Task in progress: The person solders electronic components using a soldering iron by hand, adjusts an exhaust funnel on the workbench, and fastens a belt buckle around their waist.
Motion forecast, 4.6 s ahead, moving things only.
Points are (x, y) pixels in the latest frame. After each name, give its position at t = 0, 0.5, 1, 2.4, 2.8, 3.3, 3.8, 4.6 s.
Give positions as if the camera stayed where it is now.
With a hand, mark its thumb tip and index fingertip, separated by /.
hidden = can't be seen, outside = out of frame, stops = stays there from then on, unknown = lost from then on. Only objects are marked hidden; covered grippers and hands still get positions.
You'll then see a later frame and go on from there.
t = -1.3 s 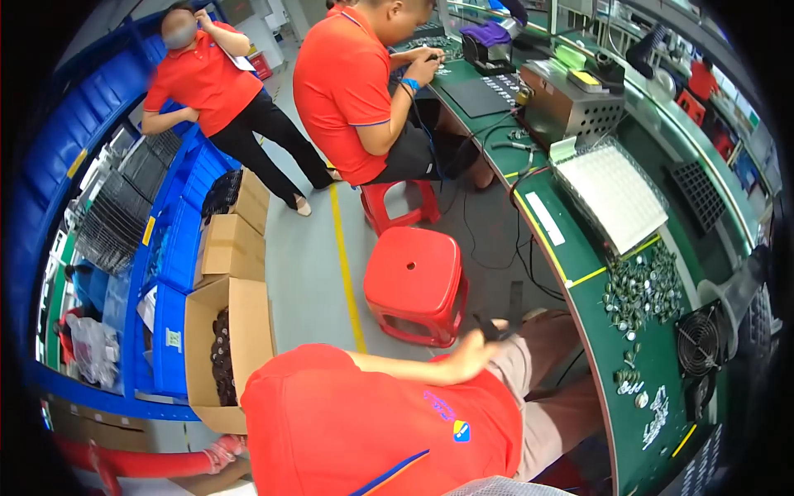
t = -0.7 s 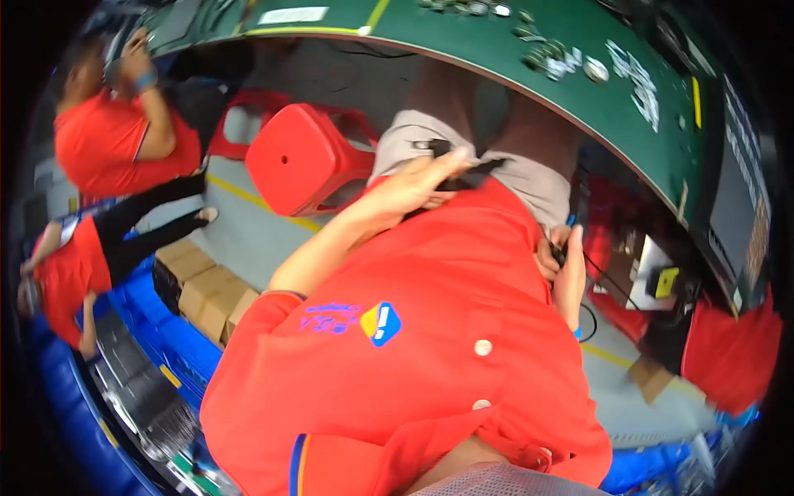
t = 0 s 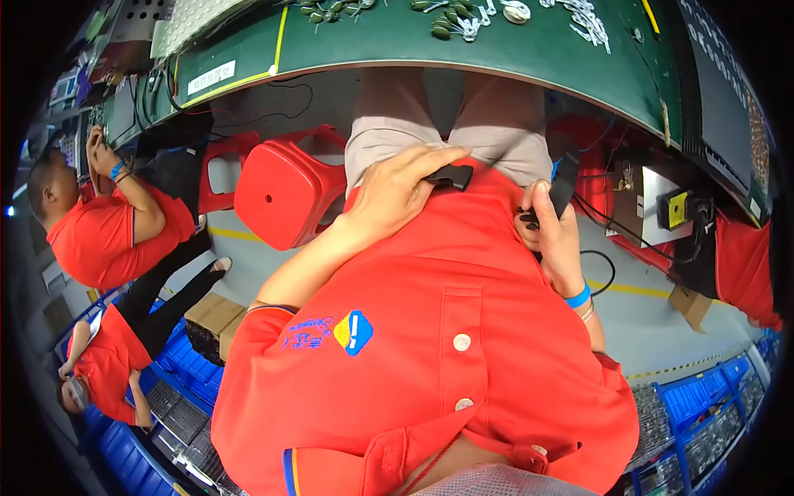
black strap belt with buckle: (452, 177) (492, 184) (501, 196) (485, 190) (486, 186) (486, 182) (486, 177) (492, 186)
left hand: (429, 178)/(457, 151) (475, 193)/(496, 169) (487, 198)/(502, 172) (490, 214)/(503, 155) (471, 207)/(475, 177) (470, 204)/(479, 173) (469, 188)/(476, 163) (472, 202)/(484, 174)
right hand: (539, 181)/(529, 207) (533, 166)/(520, 189) (527, 161)/(513, 173) (495, 174)/(487, 151) (507, 161)/(495, 142) (521, 150)/(497, 136) (526, 155)/(520, 145) (529, 142)/(503, 129)

